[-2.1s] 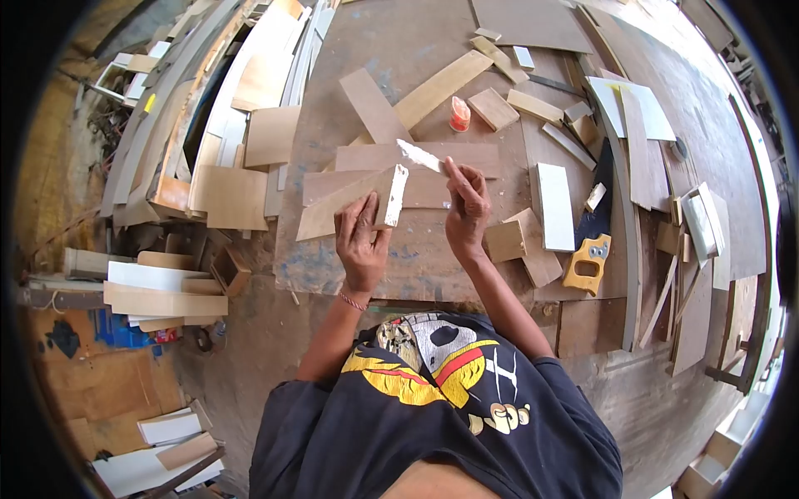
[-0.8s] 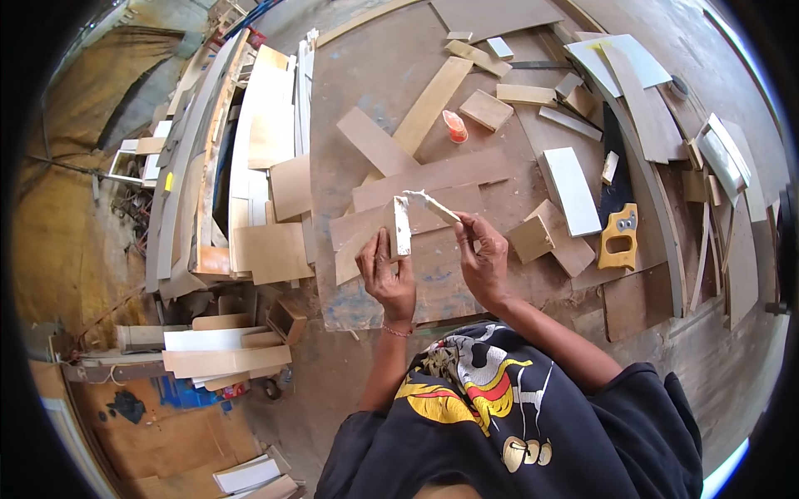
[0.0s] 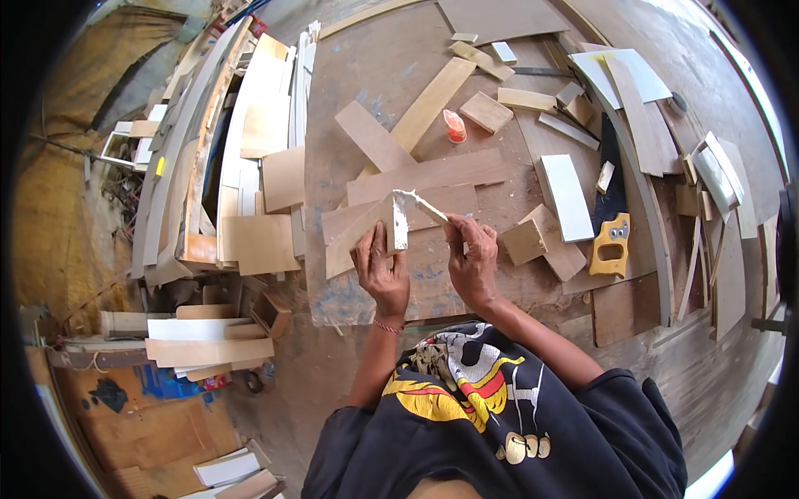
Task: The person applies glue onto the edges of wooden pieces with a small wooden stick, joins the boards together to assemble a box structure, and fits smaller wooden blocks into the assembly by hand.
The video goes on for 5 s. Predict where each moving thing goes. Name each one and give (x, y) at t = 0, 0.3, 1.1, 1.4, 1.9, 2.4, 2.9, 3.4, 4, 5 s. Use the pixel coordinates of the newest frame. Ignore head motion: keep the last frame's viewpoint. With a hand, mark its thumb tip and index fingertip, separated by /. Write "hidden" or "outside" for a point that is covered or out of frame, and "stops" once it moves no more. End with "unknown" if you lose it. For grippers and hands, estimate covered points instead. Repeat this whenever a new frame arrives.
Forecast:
long light plywood board: (363, 231) (360, 231) (356, 230) (354, 229) (352, 226) (350, 228) (350, 231) (351, 235) (353, 233) (344, 249)
small wooden glue stick: (428, 208) (423, 211) (421, 237) (422, 253) (408, 256) (408, 203) (415, 220) (423, 206) (416, 211) (424, 200)
left hand: (397, 244)/(381, 223) (395, 243)/(377, 222) (391, 241)/(374, 219) (388, 241)/(370, 218) (382, 241)/(366, 215) (385, 241)/(366, 220) (383, 243)/(366, 222) (386, 247)/(368, 226) (386, 244)/(372, 225) (392, 251)/(365, 230)
right hand: (448, 228)/(447, 220) (443, 232)/(442, 225) (450, 252)/(440, 233) (454, 268)/(442, 249) (442, 263)/(428, 248) (439, 223)/(426, 199) (443, 239)/(433, 216) (443, 214)/(437, 211) (442, 226)/(434, 214) (439, 222)/(431, 218)

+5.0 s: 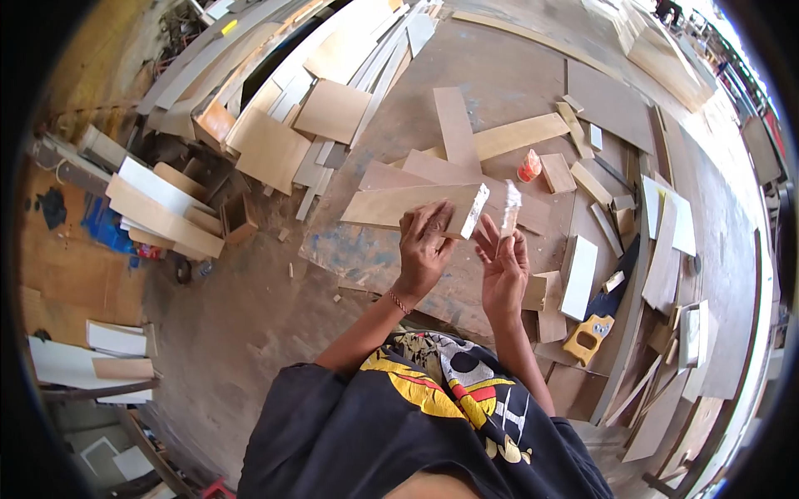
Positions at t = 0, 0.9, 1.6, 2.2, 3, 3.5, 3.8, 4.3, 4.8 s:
long light plywood board: (406, 206) (418, 241) (422, 265) stops
small wooden glue stick: (511, 212) (542, 241) (548, 227) (545, 181) (558, 161) (543, 165) (552, 167) (547, 174) (550, 184)
left hand: (452, 235)/(449, 203) (393, 237)/(398, 238) (412, 271)/(403, 288) (535, 192)/(521, 155) (533, 177)/(537, 155) (533, 184)/(537, 160) (536, 178)/(538, 158) (532, 169)/(535, 150) (530, 174)/(531, 149)
right hand: (511, 237)/(506, 229) (534, 263)/(530, 261) (545, 246)/(541, 244) (547, 198)/(545, 192) (566, 176)/(567, 168) (553, 172)/(553, 165) (562, 182)/(556, 172) (551, 187)/(548, 178) (560, 188)/(554, 186)

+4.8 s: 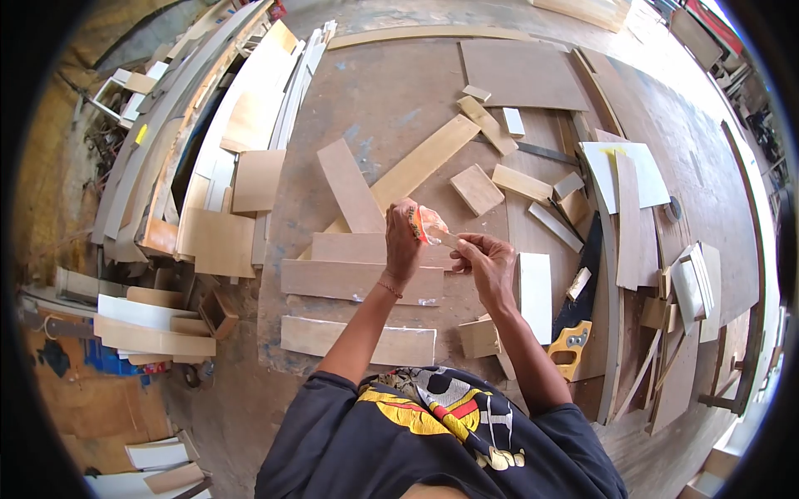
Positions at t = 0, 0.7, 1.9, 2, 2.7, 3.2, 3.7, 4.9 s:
long light plywood board: (372, 343) (372, 343) (372, 343) (372, 343) (372, 343) (361, 332) (339, 333) (190, 293)
small wooden glue stick: (448, 240) (450, 241) (453, 212) (449, 211) (324, 335) (331, 337) (341, 334) (171, 366)
orange glue container: (428, 227) (428, 224) (430, 207) (427, 208) (397, 235) stops
left hand: (430, 226)/(416, 203) (431, 221)/(415, 201) (447, 225)/(421, 189) (436, 225)/(409, 193) (301, 355)/(283, 357) (297, 340)/(280, 345) (274, 351)/(270, 349) (158, 347)/(142, 338)
right hand: (461, 240)/(456, 238) (462, 244)/(458, 241) (467, 222)/(466, 221) (464, 226)/(463, 224) (339, 347)/(347, 348) (347, 350)/(356, 350) (357, 355)/(360, 354) (201, 399)/(185, 394)

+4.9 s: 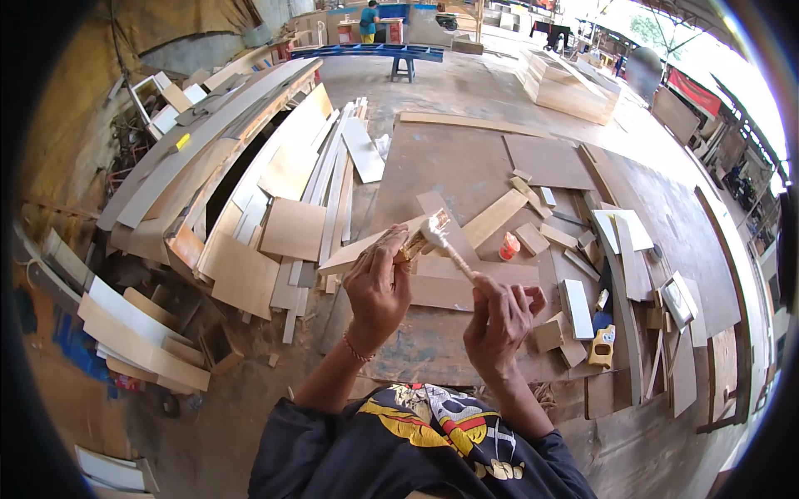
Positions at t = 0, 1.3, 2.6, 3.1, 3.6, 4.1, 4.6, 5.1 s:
long light plywood board: (375, 247) (387, 245) (385, 238) (386, 243) (386, 243) (389, 244) (393, 244) (396, 245)
small wooden glue stick: (454, 256) (474, 236) (453, 250) (452, 251) (443, 256) (442, 270) (472, 239) (458, 253)
right hand: (479, 287)/(476, 276) (494, 268)/(494, 260) (474, 279)/(471, 271) (478, 280)/(475, 270) (468, 287)/(466, 276) (469, 296)/(465, 286) (492, 278)/(493, 259) (481, 286)/(479, 272)

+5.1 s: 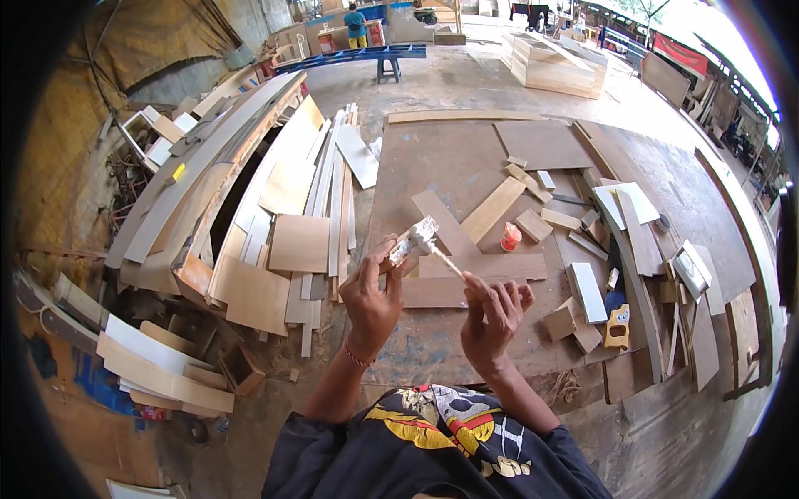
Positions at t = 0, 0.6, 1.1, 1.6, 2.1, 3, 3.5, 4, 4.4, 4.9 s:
long light plywood board: (387, 253) (395, 254) (432, 245) (497, 243) (523, 258) (508, 239) (475, 276) (465, 330) (470, 340) (465, 348)
small wooden glue stick: (443, 258) (462, 267) (482, 274) (540, 254) (577, 239) (528, 224) (513, 228) stops
left hand: (404, 258)/(391, 244) (413, 257)/(400, 245) (447, 247)/(443, 229) (523, 247)/(514, 235) (560, 252)/(554, 235) (505, 222)/(494, 217) (421, 266)/(410, 261) (387, 337)/(384, 337) (396, 352)/(397, 350) (402, 354)/(402, 351)
right hand: (471, 288)/(466, 275) (478, 301)/(477, 286) (515, 296)/(515, 284) (573, 273)/(575, 262) (601, 258)/(604, 251) (541, 229)/(537, 223) (514, 223)/(521, 227) (555, 238)/(557, 244) (541, 329)/(543, 329) (504, 370)/(505, 368)

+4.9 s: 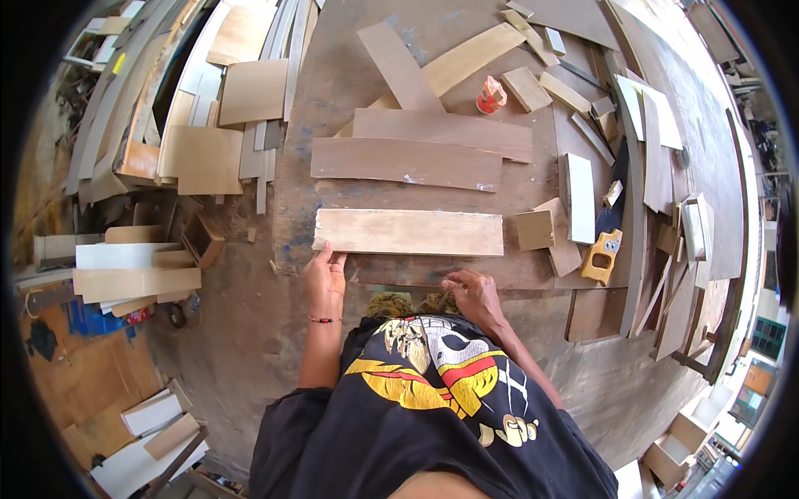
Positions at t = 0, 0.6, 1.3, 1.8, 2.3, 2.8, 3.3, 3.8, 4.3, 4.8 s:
small square plywood piece: (533, 231) (533, 231) (533, 231) (534, 228) (537, 239) (509, 241) (528, 248) (513, 234) stops
left hand: (325, 240)/(327, 235) (365, 253)/(377, 257) (420, 235)/(428, 220) (475, 255)/(482, 243) (490, 245)/(488, 235) (508, 243)/(501, 221) (486, 255)/(484, 235) (480, 262)/(494, 238) stops
right hand: (447, 283)/(449, 279) (408, 273)/(416, 267) (472, 260)/(473, 254) (547, 246)/(566, 244) (552, 255)/(563, 251) (550, 262)/(557, 247) (538, 260)/(542, 256) (518, 240)/(525, 234) (511, 241)/(518, 241) (517, 226)/(517, 227)

